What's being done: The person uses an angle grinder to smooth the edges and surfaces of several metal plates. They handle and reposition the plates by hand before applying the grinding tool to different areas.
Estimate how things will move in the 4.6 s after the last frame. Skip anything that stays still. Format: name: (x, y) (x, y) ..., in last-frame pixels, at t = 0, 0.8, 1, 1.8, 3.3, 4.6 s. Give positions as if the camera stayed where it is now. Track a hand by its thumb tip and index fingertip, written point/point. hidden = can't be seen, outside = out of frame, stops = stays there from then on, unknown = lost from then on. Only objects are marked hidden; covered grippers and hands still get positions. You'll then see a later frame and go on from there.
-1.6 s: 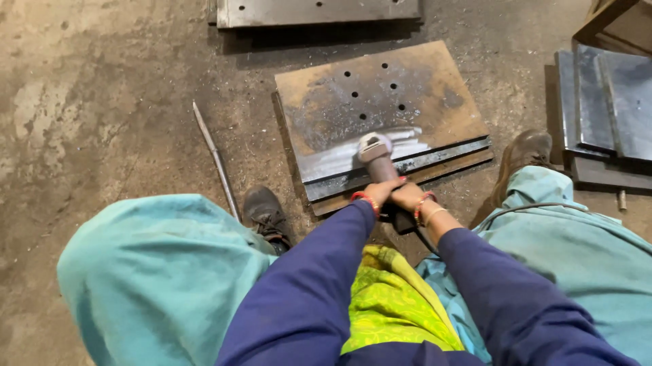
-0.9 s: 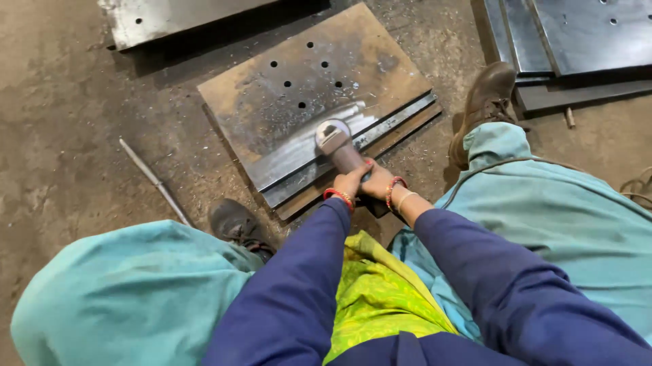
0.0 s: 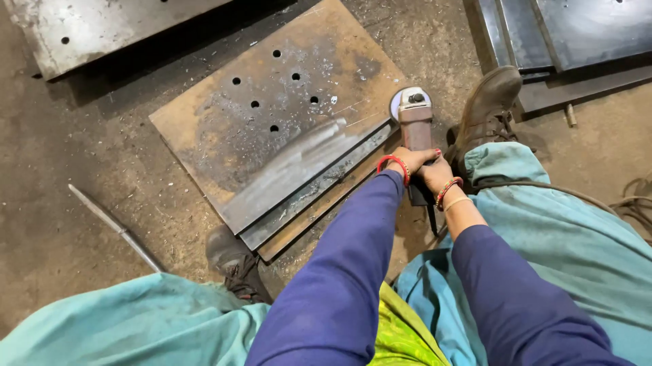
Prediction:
corded angle grinder: (416, 134) (319, 198) (334, 184) (447, 127) (443, 118) (435, 103)
left hand: (437, 152)/(415, 160) (344, 204)/(338, 210) (360, 194)/(345, 201) (467, 146)/(439, 150) (465, 135)/(443, 137) (458, 120)/(435, 124)
right hand: (411, 167)/(419, 156) (332, 227)/(334, 195) (346, 214)/(351, 188) (439, 157)/(442, 151) (435, 146)/(430, 142) (431, 131)/(425, 130)

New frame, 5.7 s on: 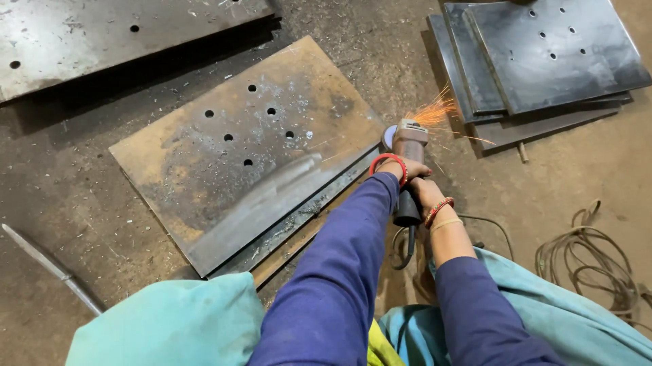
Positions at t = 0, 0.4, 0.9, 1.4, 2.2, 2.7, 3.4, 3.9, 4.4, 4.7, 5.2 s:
corded angle grinder: (410, 155) (412, 153) (401, 152) (364, 177) (404, 155) (407, 150) (356, 181) (366, 172) (394, 163) (340, 184) (296, 219)
left hand: (430, 172)/(408, 171) (431, 172)/(407, 173) (419, 168)/(397, 176) (387, 191)/(368, 199) (422, 173)/(398, 179) (425, 167)/(400, 174) (379, 191)/(362, 204) (385, 186)/(368, 197) (387, 190)/(386, 194) (349, 199)/(346, 203) (302, 220)/(314, 224)
right hand: (405, 180)/(400, 178) (407, 181)/(404, 177) (394, 181)/(398, 176) (366, 208)/(375, 195) (399, 185)/(401, 181) (398, 180)/(401, 175) (362, 212)/(370, 198) (375, 195)/(383, 187) (387, 191)/(407, 182) (353, 206)/(365, 196) (310, 253)/(326, 235)

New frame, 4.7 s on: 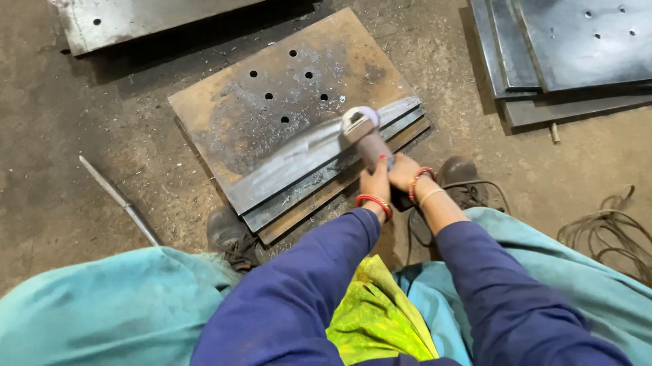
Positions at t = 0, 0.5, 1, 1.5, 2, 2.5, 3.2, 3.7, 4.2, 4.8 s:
corded angle grinder: (373, 148) (331, 171) (307, 168) (306, 165) (328, 158) (415, 124) (349, 138) (405, 121) (412, 109) (348, 139)
left hand: (380, 159)/(377, 167) (336, 173)/(345, 183) (310, 174)/(321, 182) (312, 168)/(326, 170) (345, 160)/(345, 160) (431, 129)/(419, 141) (362, 139)/(367, 152) (418, 126)/(406, 140) (427, 112)/(413, 129) (363, 137)/(362, 153)
right hand: (383, 170)/(395, 164) (341, 200)/(356, 189) (315, 201)/(335, 177) (331, 204)/(337, 165) (357, 192)/(348, 145) (425, 156)/(433, 125) (375, 167)/(369, 127) (417, 153)/(424, 119) (422, 138)/(430, 110) (376, 166)/(367, 128)

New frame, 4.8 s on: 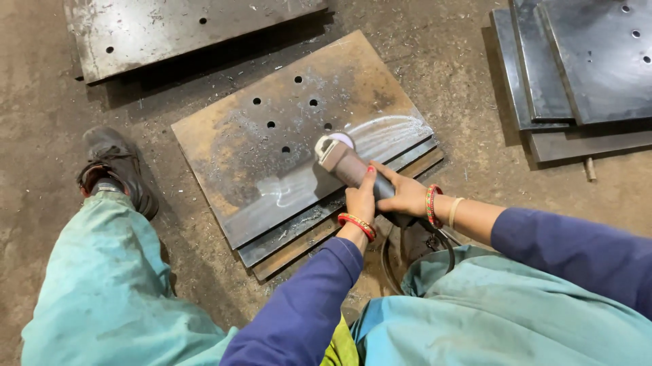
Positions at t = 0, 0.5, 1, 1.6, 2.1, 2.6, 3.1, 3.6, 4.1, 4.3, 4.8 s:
corded angle grinder: (354, 171) (435, 144) (396, 145) (376, 148) (432, 127) (366, 153) (386, 148) (434, 129) (436, 136) (443, 145) (392, 152)
left hand: (371, 169)/(372, 183) (452, 149)/(435, 164) (413, 149)/(397, 166) (395, 150)/(387, 168) (451, 131)/(433, 148) (386, 154)/(380, 170) (407, 151)/(389, 166) (453, 134)/(427, 147) (455, 142)/(432, 155) (460, 153)/(439, 165) (412, 157)/(392, 170)
right hand: (381, 206)/(375, 161) (439, 181)/(449, 153) (408, 181)/(417, 146) (396, 185)/(399, 150) (435, 160)/(446, 138) (389, 190)/(391, 151) (406, 185)/(408, 153) (437, 159)/(446, 141) (435, 164)/(443, 147) (437, 174)/(447, 158) (412, 191)/(415, 155)

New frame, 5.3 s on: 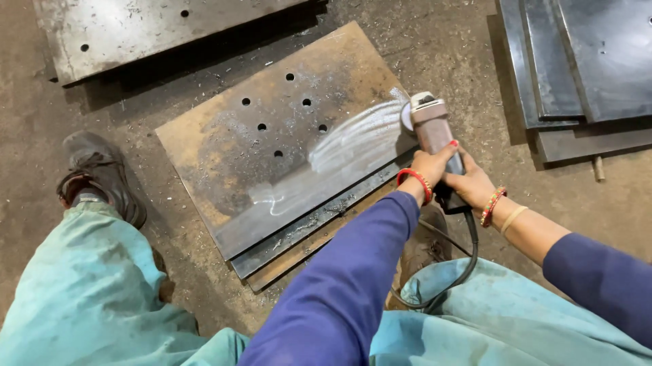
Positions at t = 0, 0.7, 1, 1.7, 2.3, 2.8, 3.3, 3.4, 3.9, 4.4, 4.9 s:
corded angle grinder: (435, 137) (388, 153) (438, 142) (373, 173) (429, 158) (388, 183) (441, 158) (420, 166) (339, 204) (350, 201) (372, 191)
left hand: (452, 143)/(425, 157) (405, 158)/(396, 167) (454, 149)/(435, 162) (388, 181)/(388, 177) (441, 170)/(439, 172) (404, 194)/(405, 188) (454, 169)/(449, 169) (435, 178)/(435, 176) (356, 207)/(354, 203) (368, 206)/(364, 202) (393, 193)/(383, 192)
right hand: (441, 177)/(453, 147) (409, 196)/(413, 150) (449, 185)/(461, 146) (402, 217)/(400, 162) (446, 208)/(457, 157) (419, 231)/(416, 172) (456, 207)/(468, 156) (440, 217)/(448, 163) (417, 199)/(428, 193) (578, 211)/(569, 213) (571, 214)/(574, 210)

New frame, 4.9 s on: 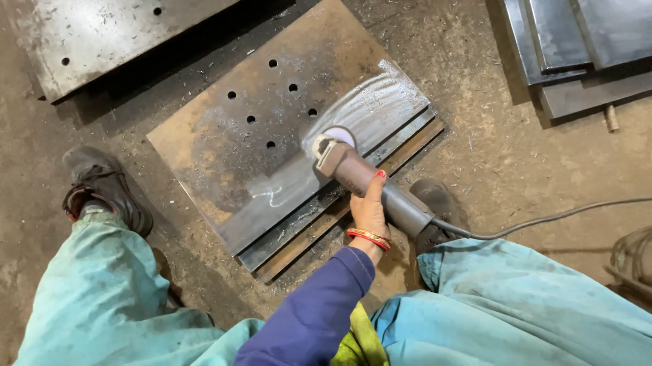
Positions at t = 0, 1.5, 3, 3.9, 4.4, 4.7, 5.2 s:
corded angle grinder: (361, 177) (407, 128) (297, 180) (361, 151) (288, 216) (313, 180) (349, 146)
left hand: (380, 177)/(373, 176) (428, 134)/(426, 139) (317, 179)/(324, 188) (380, 157)/(379, 169) (308, 210)/(315, 209) (335, 180)/(339, 186) (370, 155)/(373, 168)
right hand: (573, 178)/(578, 173) (424, 183)/(435, 136) (333, 224)/(326, 173) (380, 202)/(384, 158) (334, 254)/(314, 201) (350, 226)/(341, 174) (365, 202)/(371, 157)

